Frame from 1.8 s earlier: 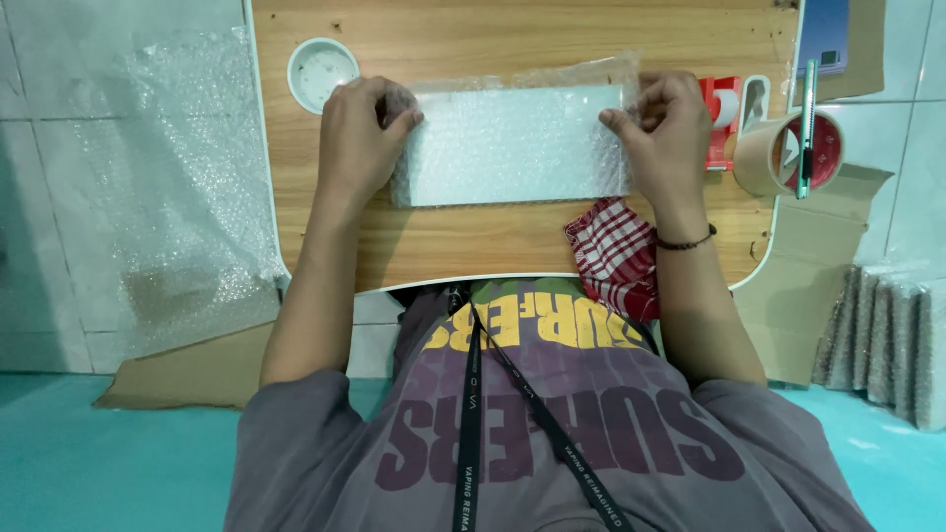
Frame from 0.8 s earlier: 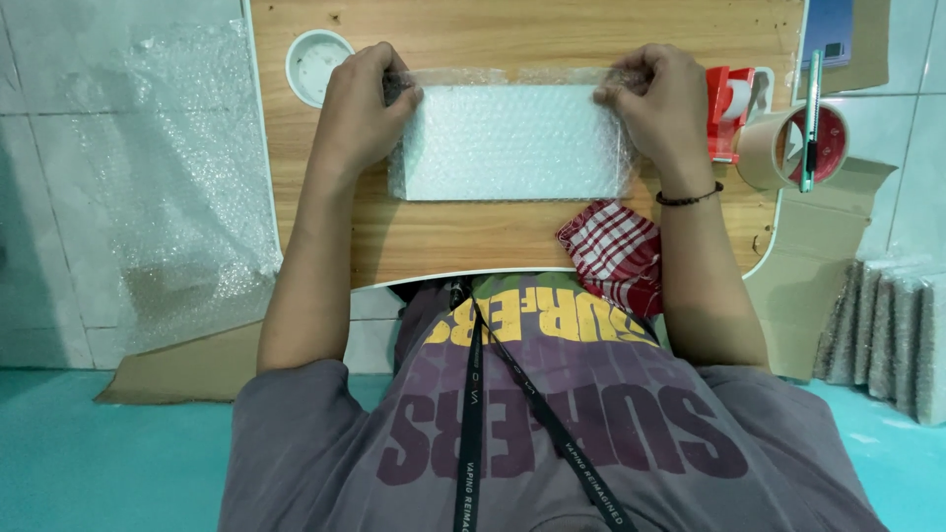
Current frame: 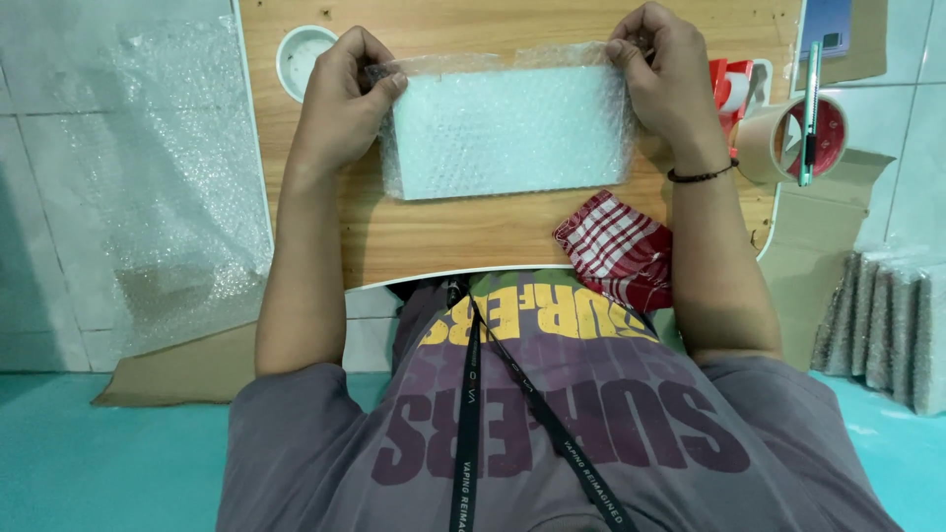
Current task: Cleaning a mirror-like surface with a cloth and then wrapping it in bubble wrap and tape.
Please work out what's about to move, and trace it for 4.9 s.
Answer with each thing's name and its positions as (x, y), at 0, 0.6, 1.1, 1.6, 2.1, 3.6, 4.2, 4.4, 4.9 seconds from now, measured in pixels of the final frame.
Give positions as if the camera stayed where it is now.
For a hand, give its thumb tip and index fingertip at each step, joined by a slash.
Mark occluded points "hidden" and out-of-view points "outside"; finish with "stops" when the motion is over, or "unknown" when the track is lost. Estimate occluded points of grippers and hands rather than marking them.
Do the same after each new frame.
bubble-wrapped rectangular mirror: (507, 129) (498, 132) (481, 111) (499, 57) (517, 75) (538, 63) stops
red tape dispenser: (729, 93) (729, 93) (729, 93) (729, 93) (729, 93) (703, 107) (578, 162) (579, 170) (567, 166)
left hand: (401, 79)/(390, 74) (387, 77)/(392, 53) outside (607, 52)/(651, 17) (515, 112)/(512, 6) (481, 296)/(516, 242) (548, 190)/(548, 136) (556, 194)/(551, 141) (538, 186)/(535, 142)
right hand: (612, 46)/(614, 45) (620, 52)/(617, 37) (559, 176)/(557, 166) (475, 182)/(471, 168) (470, 180)/(465, 164) (692, 153)/(742, 97) (604, 164)/(626, 155) (603, 150)/(624, 155) (635, 170)/(649, 173)

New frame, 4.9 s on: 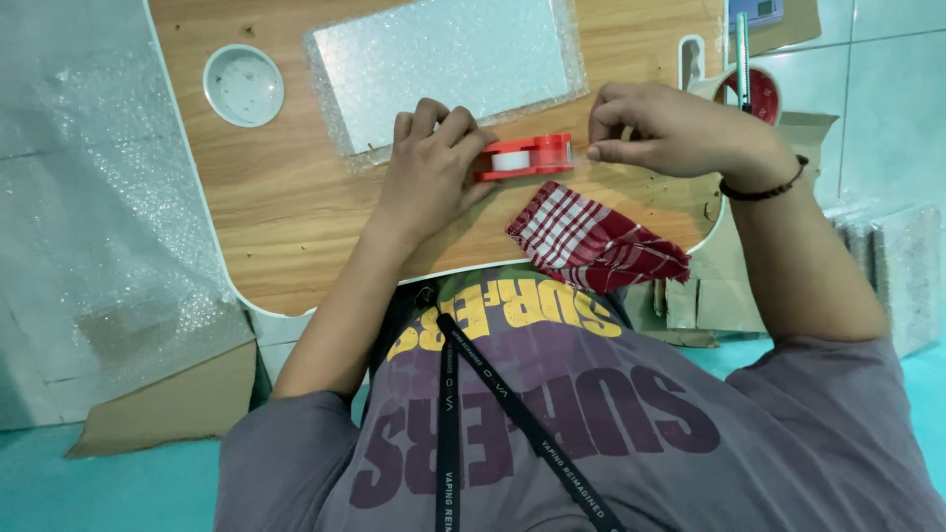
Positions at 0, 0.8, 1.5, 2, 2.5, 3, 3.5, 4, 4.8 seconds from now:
red tape dispenser: (523, 158) (519, 162) (532, 166) (670, 10) outside stops
small piece of clear tape: hidden hidden hidden hidden hidden hidden hidden (607, 100) (585, 113)
left hand: (498, 180)/(489, 137) (489, 181)/(488, 140) (502, 189)/(507, 129) (429, 339)/(410, 356) (407, 335)/(401, 353) (421, 155)/(409, 136) (505, 139)/(505, 79) (500, 122)/(518, 92) (522, 108)/(521, 96)
right hand: (590, 156)/(605, 156) (573, 169)/(579, 158) (556, 212)/(577, 132) (659, 61)/outside (610, 67)/outside (597, 98)/(638, 22) (591, 86)/(631, 5) (607, 103)/(622, 60) (584, 121)/(587, 123)

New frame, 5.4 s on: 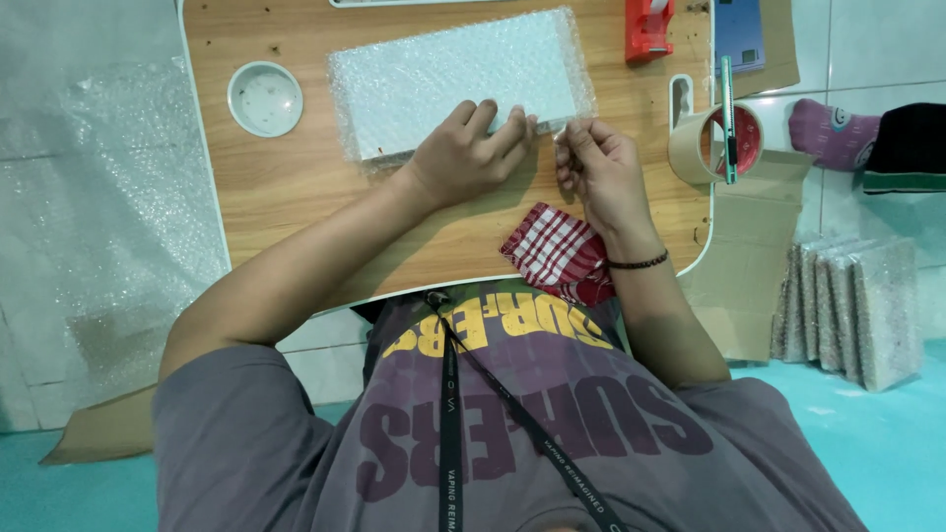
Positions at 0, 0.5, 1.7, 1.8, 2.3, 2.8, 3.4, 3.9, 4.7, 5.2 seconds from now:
bubble-wrapped rectangular mirror: (461, 86) (460, 87) (476, 72) (477, 74) (480, 73) (480, 57) (477, 91) (469, 87) (463, 97) (446, 121)
small piece of clear tape: (560, 132) (556, 124) (561, 104) (564, 99) hidden hidden hidden hidden hidden hidden
left hand: (521, 134)/(521, 123) (523, 131)/(523, 124) (537, 90)/(544, 72) (536, 86)/(547, 65) (542, 75)/(553, 44) (540, 51)/(546, 34) (499, 103)/(510, 69) (473, 120)/(479, 104) (458, 151)/(458, 145) (435, 132)/(436, 102)
right hand: (571, 123)/(562, 141) (567, 112)/(568, 137) (573, 103)/(572, 111) (574, 99)/(573, 104) (575, 81)/(581, 84) (571, 53)/(605, 47) (568, 99)/(583, 93) (564, 108)/(559, 95) (534, 153)/(543, 137) (638, 47)/outside

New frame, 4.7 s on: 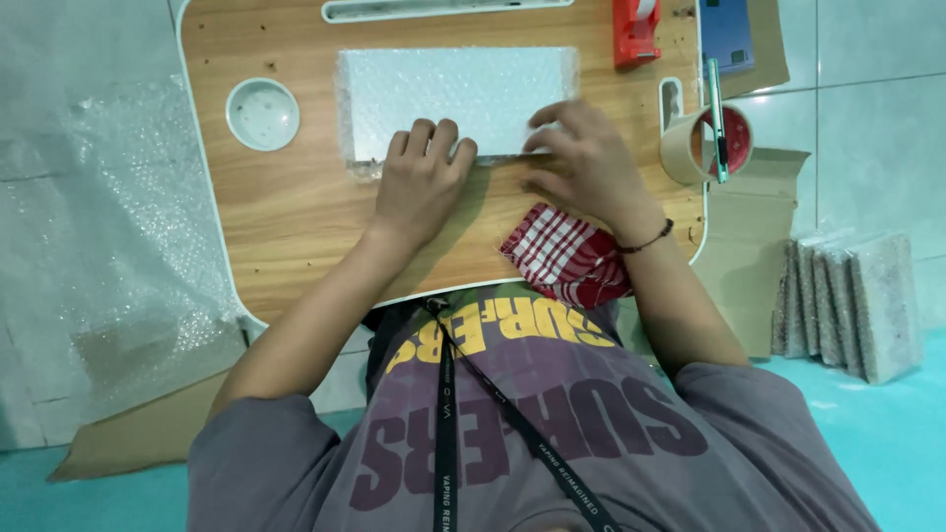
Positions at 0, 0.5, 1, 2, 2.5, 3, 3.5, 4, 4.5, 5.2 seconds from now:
bubble-wrapped rectangular mirror: (458, 102) (440, 125) stops
red tape dispenser: (637, 28) (640, 14) (473, 99) (477, 102) (480, 101) (478, 101) (478, 100) (576, 25) (626, 26) (626, 26)
small piece of clear tape: hidden hidden hidden hidden hidden hidden (541, 99) hidden hidden (467, 227)
left hand: (458, 157)/(458, 151) (435, 139)/(435, 109) (446, 119)/(443, 75) (450, 117)/(444, 79) (447, 118)/(444, 79) (443, 123)/(443, 79) (443, 121)/(440, 75) (442, 111)/(422, 34) (442, 107)/(442, 91) (463, 219)/(464, 228)
right hand: (533, 158)/(541, 141) (635, 52)/outside (520, 122)/(518, 71) (546, 97)/(545, 99) (537, 106)/(545, 106) (534, 107)/(532, 101) (537, 96)/(541, 86) (570, 69)/(620, 2) (591, 114)/(581, 62) (525, 164)/(509, 123)

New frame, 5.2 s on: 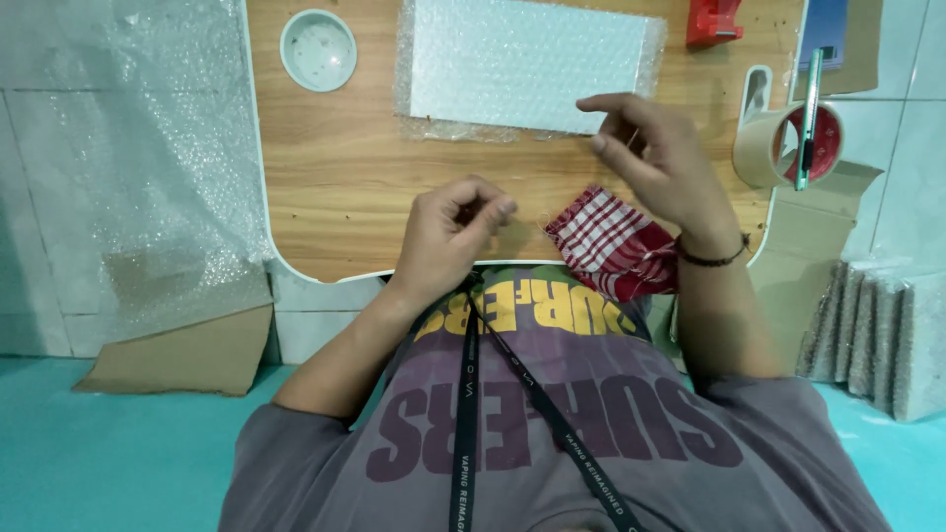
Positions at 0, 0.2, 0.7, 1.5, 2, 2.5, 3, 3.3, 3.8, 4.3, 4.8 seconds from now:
bubble-wrapped rectangular mirror: (528, 68) (528, 68) (525, 63) (522, 55) (523, 56) (531, 47) (541, 36) (547, 32) (550, 34) (558, 3) (551, 86)
small piece of clear tape: (516, 211) (489, 170) (475, 157) (510, 122) (513, 122) (526, 108) hidden hidden hidden hidden hidden
left hand: (512, 202)/(512, 212) (484, 190)/(490, 196) (476, 181)/(480, 179) (510, 135)/(522, 141) (510, 136)/(522, 140) (521, 124)/(529, 132) (556, 66)/(558, 69) (560, 45)/(559, 60) (558, 69)/(539, 88) (534, 210)/(536, 199) (490, 207)/(494, 197)
right hand: (585, 153)/(573, 107) (574, 135)/(569, 80) (579, 111)/(565, 66) (555, 110)/(531, 84) (536, 117)/(513, 90) (570, 109)/(539, 68) (634, 65)/(595, 28) (633, 58)/(597, 24) (610, 51)/(602, 30) (611, 50)/(619, 48) (579, 141)/(584, 118)

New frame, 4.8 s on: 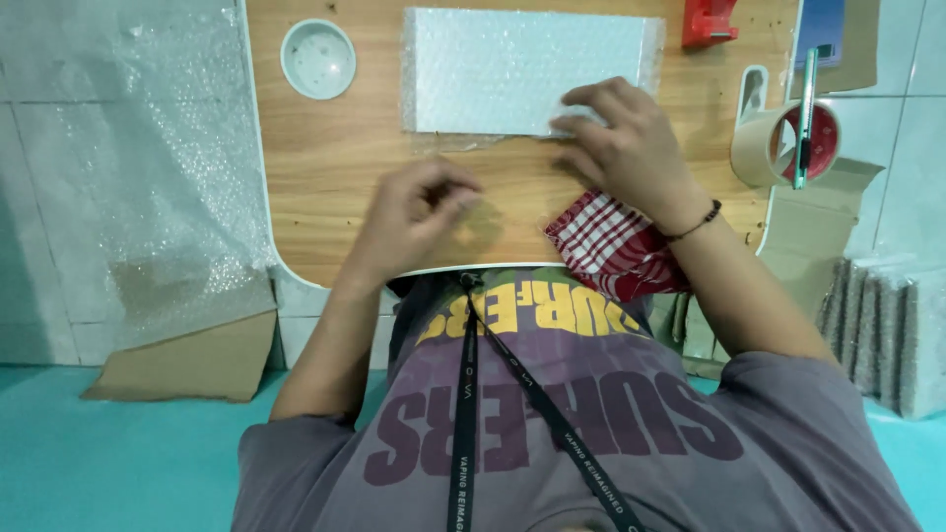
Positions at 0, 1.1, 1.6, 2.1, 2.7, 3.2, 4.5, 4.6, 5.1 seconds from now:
red tape dispenser: (709, 21) (512, 98) (520, 68) (513, 67) (514, 71) (515, 71) outside stops
small piece of clear tape: hidden hidden hidden hidden hidden (575, 65) (491, 127) (480, 128) (469, 145)
left hand: (474, 207)/(477, 197) (484, 118)/(487, 72) (490, 94)/(492, 46) (480, 88)/(483, 46) (479, 90)/(483, 48) (479, 90)/(483, 48) (485, 138)/(472, 103) (494, 149)/(480, 122) (479, 163)/(472, 135)
right hand: (561, 137)/(563, 114) (540, 80)/(551, 77) (546, 63)/(565, 74) (575, 61)/(587, 63) (579, 78)/(595, 68) (578, 75)/(573, 55) (577, 152)/(504, 113) (553, 173)/(488, 113) (513, 204)/(464, 134)

